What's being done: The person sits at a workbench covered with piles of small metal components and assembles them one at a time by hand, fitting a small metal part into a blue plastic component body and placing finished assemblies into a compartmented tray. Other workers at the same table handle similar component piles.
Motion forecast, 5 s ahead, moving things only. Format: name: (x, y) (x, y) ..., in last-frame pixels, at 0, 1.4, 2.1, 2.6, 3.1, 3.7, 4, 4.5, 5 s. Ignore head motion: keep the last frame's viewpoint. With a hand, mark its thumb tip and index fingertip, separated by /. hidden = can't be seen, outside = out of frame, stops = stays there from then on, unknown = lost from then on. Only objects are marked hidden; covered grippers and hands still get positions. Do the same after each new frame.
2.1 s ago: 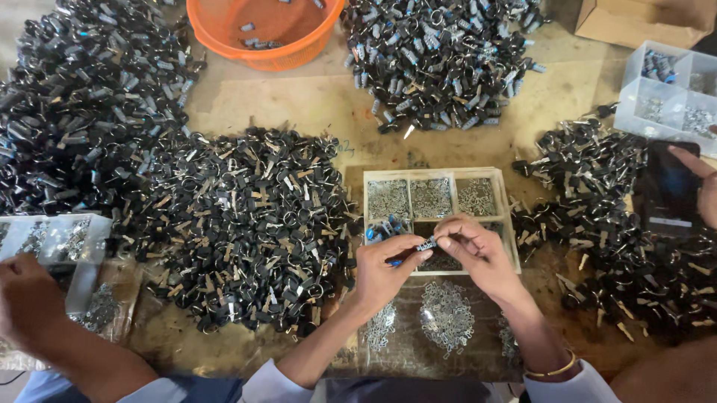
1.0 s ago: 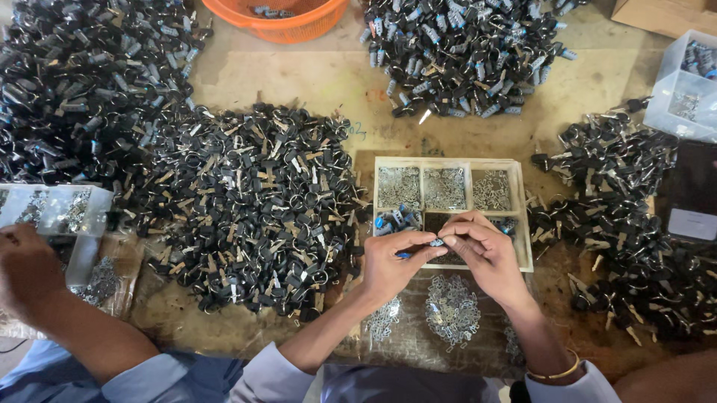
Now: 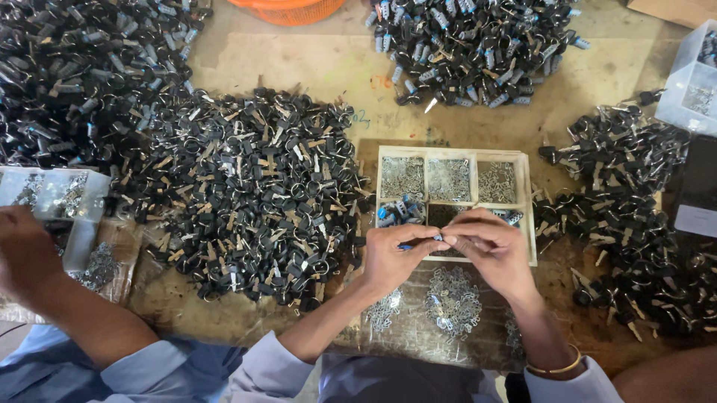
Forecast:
blue-tipped lock cylinder: (439, 237) (440, 229) (437, 226) (439, 224) (436, 225) (443, 279) (408, 319) (373, 366) (392, 376)
left hand: (440, 243)/(436, 229) (433, 236)/(430, 224) (430, 234)/(427, 223) (433, 231)/(430, 221) (430, 233)/(427, 223) (433, 289)/(428, 278) (404, 330)/(394, 321) (371, 378)/(364, 363) (390, 386)/(384, 373)
right hand: (451, 241)/(448, 230) (453, 224)/(455, 220) (448, 229)/(449, 219) (452, 224)/(445, 217) (500, 227)/(499, 211) (510, 324)/(511, 310) (444, 368)/(451, 351) (406, 386)/(409, 347) (411, 394)/(408, 384)

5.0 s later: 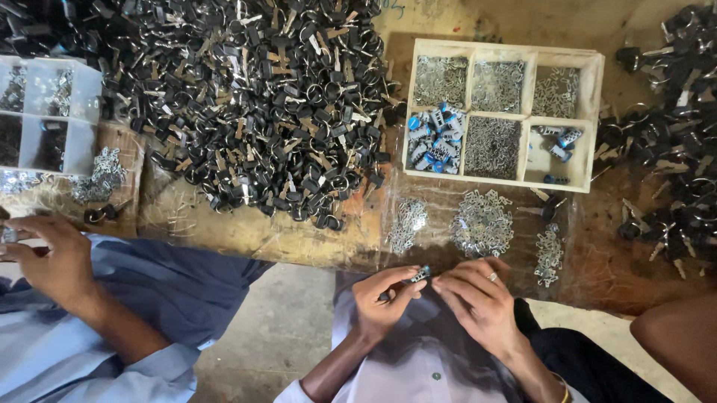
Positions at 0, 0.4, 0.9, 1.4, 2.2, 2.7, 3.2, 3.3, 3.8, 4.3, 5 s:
blue-tipped lock cylinder: (420, 274) (426, 277) (381, 275) (453, 290) (460, 287) (468, 284) stops
left hand: (418, 283)/(413, 271) (416, 289)/(415, 277) (382, 286)/(373, 276) (443, 299)/(444, 286) (455, 297)/(451, 285) (466, 295)/(460, 281) (460, 301)/(458, 288) stops
right hand: (441, 290)/(440, 280) (435, 288)/(440, 276) (433, 296)/(436, 283) (476, 294)/(477, 286) (541, 268)/(559, 252) (532, 313)/(534, 303) (487, 307)/(485, 291) (481, 305)/(485, 285) (495, 306)/(497, 295) (476, 299)/(487, 293) (507, 313)/(509, 307)

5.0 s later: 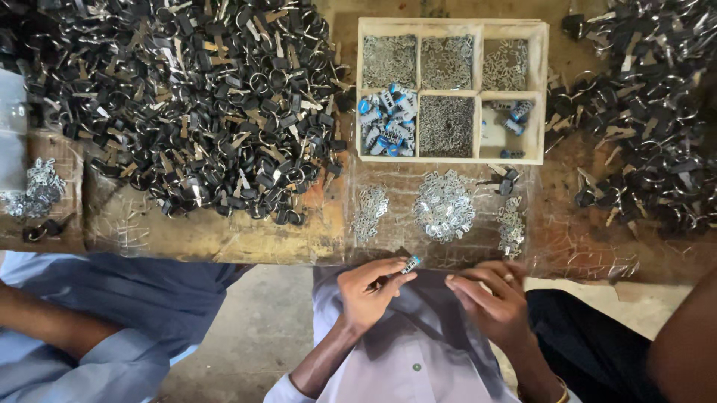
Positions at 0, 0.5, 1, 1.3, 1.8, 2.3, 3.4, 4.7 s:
blue-tipped lock cylinder: (411, 264) (402, 264) (340, 264) (344, 264) (388, 270) (396, 279) (420, 305) hidden
black-headed keys on ring: (505, 180) (505, 180) (505, 180) (505, 180) (505, 180) (505, 180) (448, 269) hidden
left hand: (405, 275)/(400, 264) (392, 275)/(391, 262) (339, 274)/(330, 267) (342, 276)/(334, 268) (384, 280)/(376, 270) (384, 290)/(385, 284) (424, 305)/(421, 293) (429, 343)/(414, 309)
right hand: (449, 283)/(450, 277) (410, 274)/(414, 265) (366, 281)/(363, 251) (382, 280)/(377, 267) (403, 281)/(401, 274) (397, 293)/(399, 270) (456, 309)/(455, 297) (575, 184)/(599, 147)

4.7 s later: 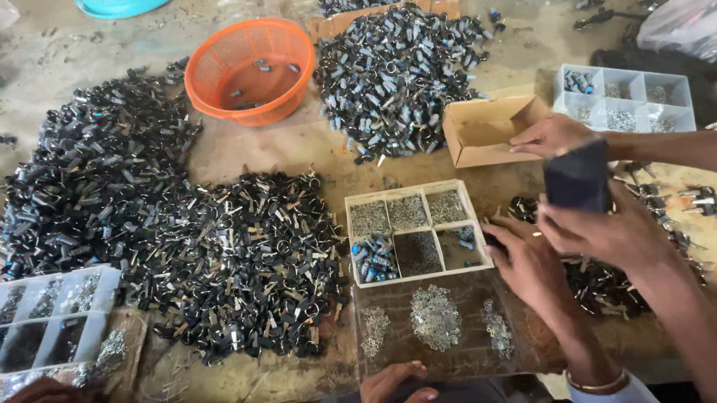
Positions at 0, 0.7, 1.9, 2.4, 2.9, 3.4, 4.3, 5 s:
blue-tipped lock cylinder: hidden hidden (438, 206) (381, 225) (380, 194) (381, 188) (380, 194) (382, 189)
black-headed keys on ring: hidden (527, 264) (480, 252) hidden hidden hidden hidden hidden
left hand: (440, 385)/(422, 360) (413, 263)/(412, 249) (438, 204)/(429, 199) (386, 233)/(382, 224) (379, 203)/(379, 190) (378, 196)/(375, 185) (379, 201)/(374, 192) (379, 197)/(376, 191)
right hand: (485, 243)/(485, 221) (529, 258)/(525, 246) (475, 265)/(472, 255) (397, 241)/(398, 232) (391, 192)/(392, 186) (390, 185)/(384, 182) (387, 192)/(382, 188) (395, 195)/(395, 188)

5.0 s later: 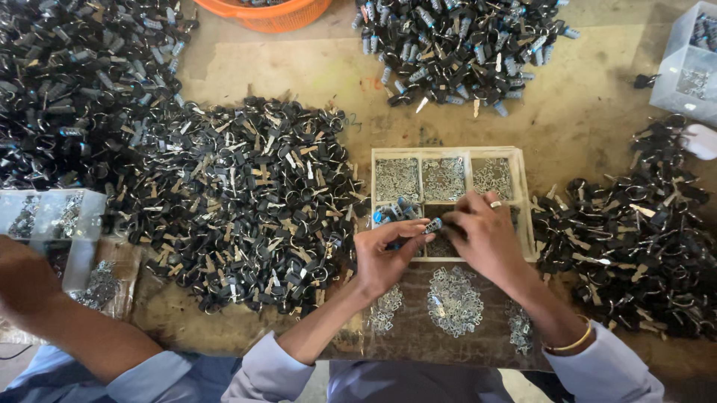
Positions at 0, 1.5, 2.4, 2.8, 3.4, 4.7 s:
left hand: (427, 236)/(425, 227) (412, 232)/(414, 226) (428, 237)/(426, 225) stops

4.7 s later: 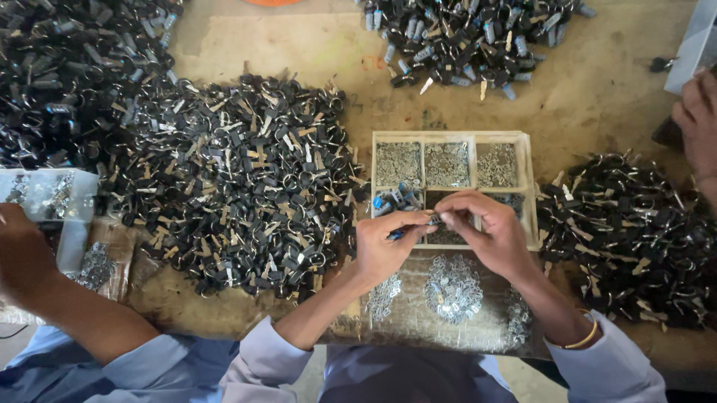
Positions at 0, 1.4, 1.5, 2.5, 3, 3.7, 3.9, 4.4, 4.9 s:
blue-tipped lock cylinder: (434, 219) (436, 215) (437, 216) (432, 229) (433, 314) (374, 392) (382, 393) (412, 395) (415, 401)
left hand: (422, 225)/(424, 216) (423, 222)/(424, 214) (423, 223)/(424, 215) (422, 238)/(421, 230) (424, 323)/(416, 316) (371, 402)/(364, 387) (381, 402)/(376, 388) outside/(406, 391) outside/(407, 401)
right hand: (445, 219)/(440, 207) (453, 211)/(450, 201) (455, 211)/(454, 200) (505, 240)/(502, 223) (528, 333)/(529, 319) (405, 402)/(414, 364) outside/(410, 379) (455, 383)/(457, 382) (498, 332)/(494, 323)

